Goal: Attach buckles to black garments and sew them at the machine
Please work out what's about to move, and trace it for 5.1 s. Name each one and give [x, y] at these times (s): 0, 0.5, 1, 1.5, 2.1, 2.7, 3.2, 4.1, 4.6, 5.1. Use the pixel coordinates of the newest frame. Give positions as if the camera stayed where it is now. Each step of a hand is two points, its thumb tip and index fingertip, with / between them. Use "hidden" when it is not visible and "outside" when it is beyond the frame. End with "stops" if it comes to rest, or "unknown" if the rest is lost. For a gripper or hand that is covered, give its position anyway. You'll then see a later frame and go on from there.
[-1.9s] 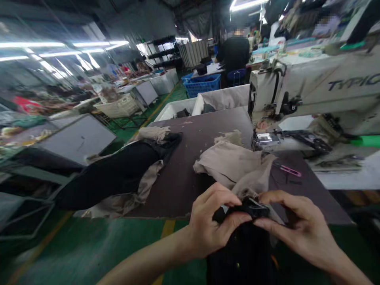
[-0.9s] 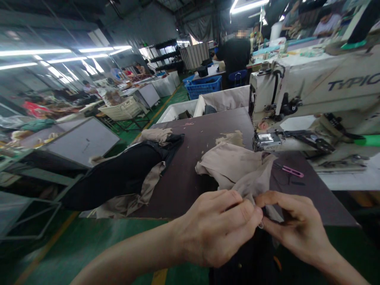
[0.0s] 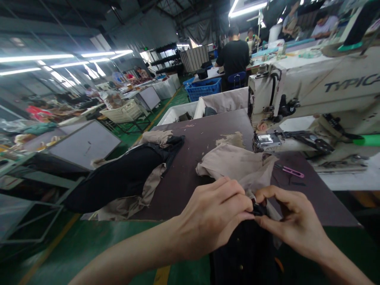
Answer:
black garment with beige lining: [247, 226] [247, 224] [248, 210] [249, 213] [246, 213] [251, 213] [250, 217] [250, 217] [251, 222] [253, 221]
left hand: [251, 215]/[250, 213] [250, 212]/[250, 210] [259, 219]/[245, 200] [244, 218]/[245, 207] [252, 226]/[243, 206] [252, 220]/[248, 217] [249, 211]/[244, 212] [258, 208]/[246, 200] [259, 216]/[248, 206] [257, 212]/[250, 207]
right hand: [259, 214]/[258, 207] [253, 213]/[267, 205] [250, 216]/[269, 202] [251, 215]/[274, 205] [258, 224]/[268, 207] [271, 223]/[275, 217] [271, 212]/[274, 213] [267, 212]/[270, 200] [268, 224]/[272, 216] [267, 216]/[271, 214]

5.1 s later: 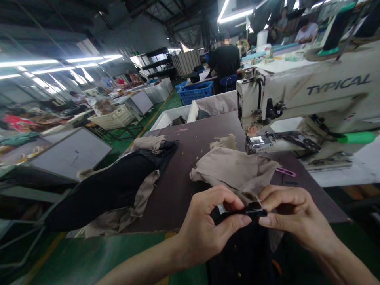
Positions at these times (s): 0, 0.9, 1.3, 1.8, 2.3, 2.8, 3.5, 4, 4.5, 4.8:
black garment with beige lining: [246, 228] [245, 222] [241, 222] [241, 222] [242, 225] [241, 201] [242, 212] [243, 211] [238, 214] [239, 214]
left hand: [249, 219]/[242, 214] [246, 213]/[238, 206] [246, 213]/[238, 208] [242, 211]/[240, 207] [246, 220]/[242, 209] [243, 190]/[236, 188] [240, 203]/[237, 197] [239, 199]/[249, 202] [243, 211]/[237, 195] [242, 206]/[241, 196]
right hand: [259, 222]/[263, 220] [258, 218]/[259, 214] [258, 216]/[258, 212] [257, 218]/[258, 213] [259, 219]/[260, 217] [253, 189]/[254, 186] [253, 202]/[253, 202] [251, 203]/[249, 200] [251, 206]/[251, 204] [251, 206]/[251, 202]

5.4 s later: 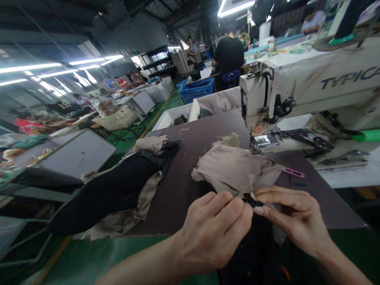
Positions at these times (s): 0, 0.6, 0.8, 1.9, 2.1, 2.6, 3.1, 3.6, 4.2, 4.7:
black garment with beige lining: [253, 220] [251, 219] [252, 219] [244, 222] [244, 222] [245, 223] [247, 223] [247, 221] [250, 222] [249, 225]
right hand: [257, 211]/[255, 206] [255, 210]/[255, 206] [256, 209]/[256, 207] [257, 215]/[255, 214] [258, 216]/[254, 213] [260, 217]/[254, 214] [260, 215]/[257, 211] [259, 215]/[259, 210] [260, 217]/[259, 210] [261, 218]/[260, 212]

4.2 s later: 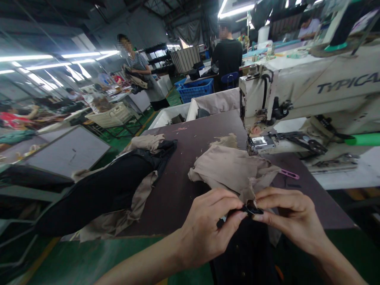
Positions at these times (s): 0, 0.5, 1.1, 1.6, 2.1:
left hand: [241, 217]/[245, 212] [244, 217]/[245, 211] [246, 215]/[249, 209] [237, 208]/[240, 206] [251, 219]/[244, 205]

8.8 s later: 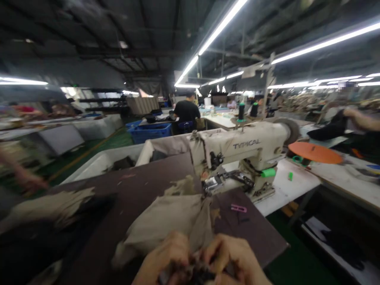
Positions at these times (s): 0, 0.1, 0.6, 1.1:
black garment with beige lining: [195, 263] outside outside outside
left hand: [185, 270]/[188, 272] [185, 280]/outside outside/[178, 276] [193, 281]/[203, 268]

